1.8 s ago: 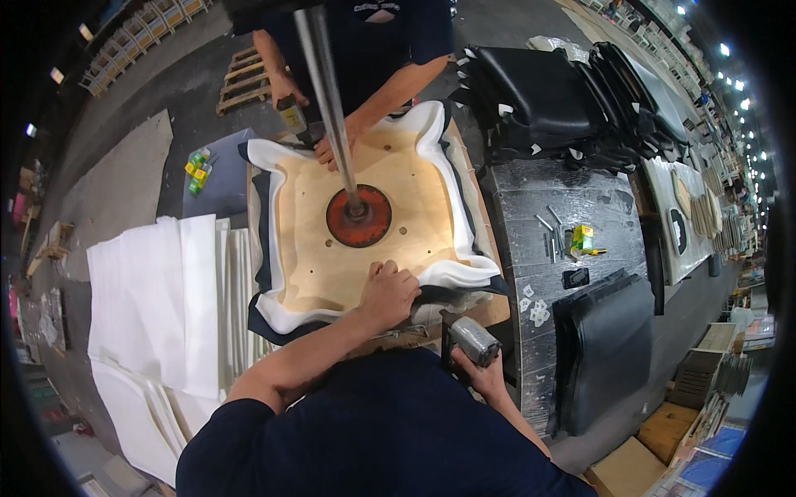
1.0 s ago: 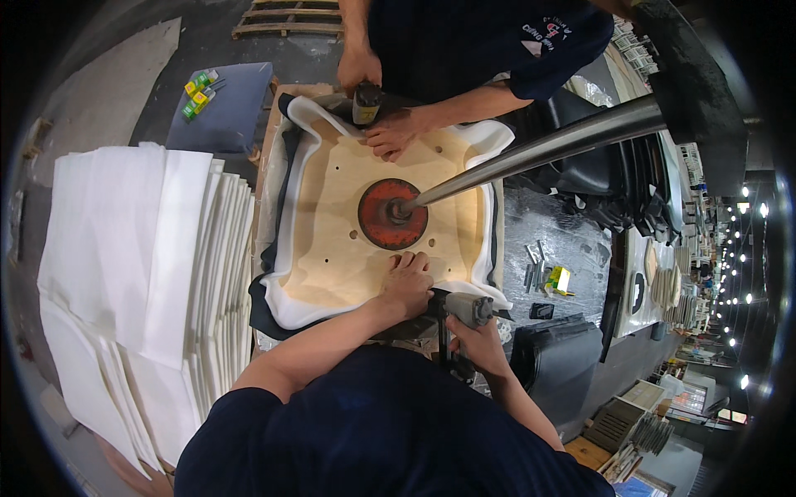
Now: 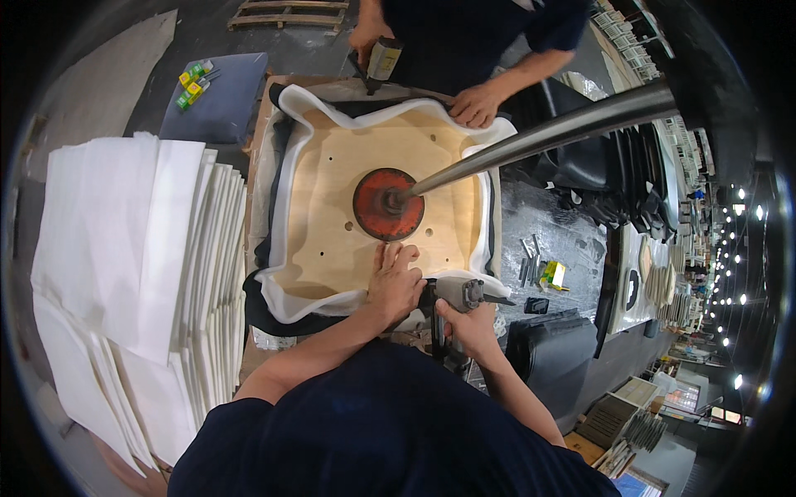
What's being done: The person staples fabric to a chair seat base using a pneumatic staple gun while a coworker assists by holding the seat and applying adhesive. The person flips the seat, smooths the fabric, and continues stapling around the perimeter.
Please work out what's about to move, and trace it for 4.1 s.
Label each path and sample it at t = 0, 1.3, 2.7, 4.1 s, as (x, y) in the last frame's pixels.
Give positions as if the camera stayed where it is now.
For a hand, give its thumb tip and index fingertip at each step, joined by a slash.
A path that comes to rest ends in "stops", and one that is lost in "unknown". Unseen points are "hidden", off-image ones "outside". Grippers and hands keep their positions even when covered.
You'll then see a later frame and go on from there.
gray pneumatic staple gun: (454, 298) (451, 287) (454, 285) (399, 315)
left hand: (423, 285)/(416, 282) (417, 283)/(413, 276) (359, 320)/(348, 306) (373, 292)/(359, 293)
right hand: (438, 300)/(442, 296) (433, 294)/(437, 289) (429, 295)/(443, 280) (379, 321)/(383, 317)

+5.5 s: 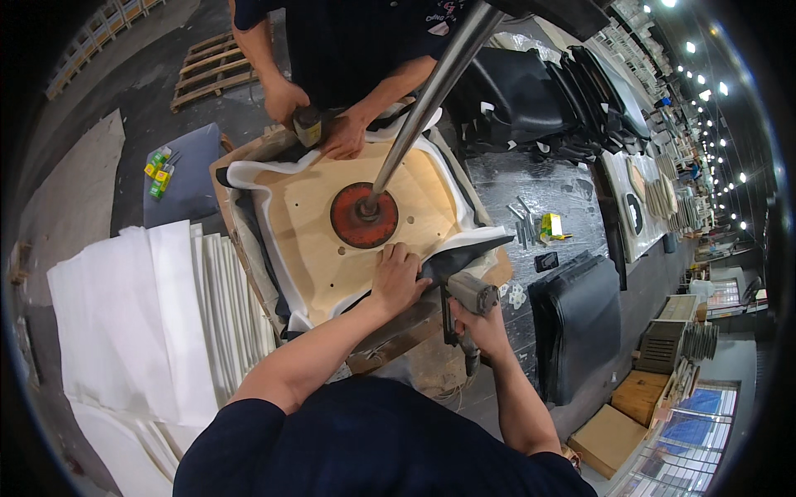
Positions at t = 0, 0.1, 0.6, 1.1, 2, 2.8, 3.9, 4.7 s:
gray pneumatic staple gun: (469, 296) (470, 292) (461, 273) (457, 272) (456, 276) (455, 276) (448, 284) (447, 282)
left hand: (430, 283)/(417, 269) (429, 284)/(416, 272) (426, 276)/(420, 274) (426, 275)/(423, 275) (420, 279)/(415, 277) (418, 286)/(409, 279) (414, 285)/(406, 278) (408, 292)/(395, 279)
right hand: (452, 301)/(452, 291) (453, 296)/(452, 285) (448, 282)/(452, 278) (447, 284)/(454, 282) (443, 288)/(449, 284) (440, 286)/(444, 282) (432, 296)/(437, 289) (430, 294)/(435, 292)

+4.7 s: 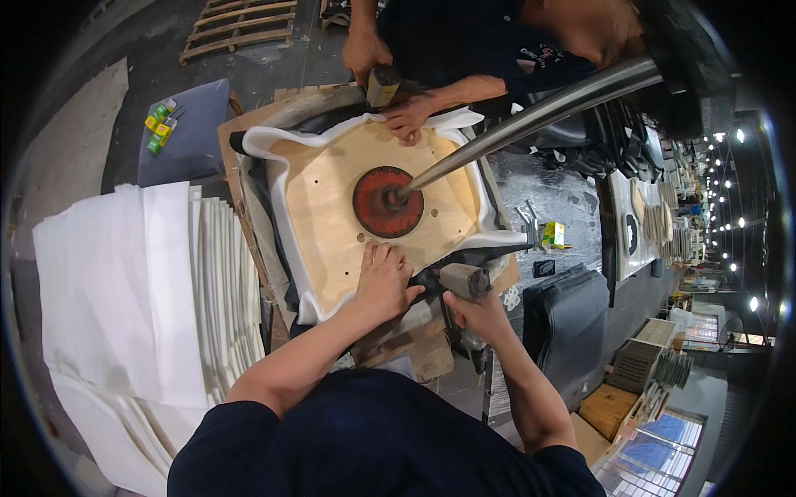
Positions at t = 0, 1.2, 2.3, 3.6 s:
gray pneumatic staple gun: (461, 285) (448, 294) (439, 297) (438, 294)
left hand: (419, 289)/(407, 274) (410, 284)/(404, 276) (403, 282)/(401, 278) (392, 291)/(386, 249)
right hand: (444, 295)/(447, 293) (431, 305)/(434, 298) (420, 310)/(424, 299) (419, 304)/(422, 298)

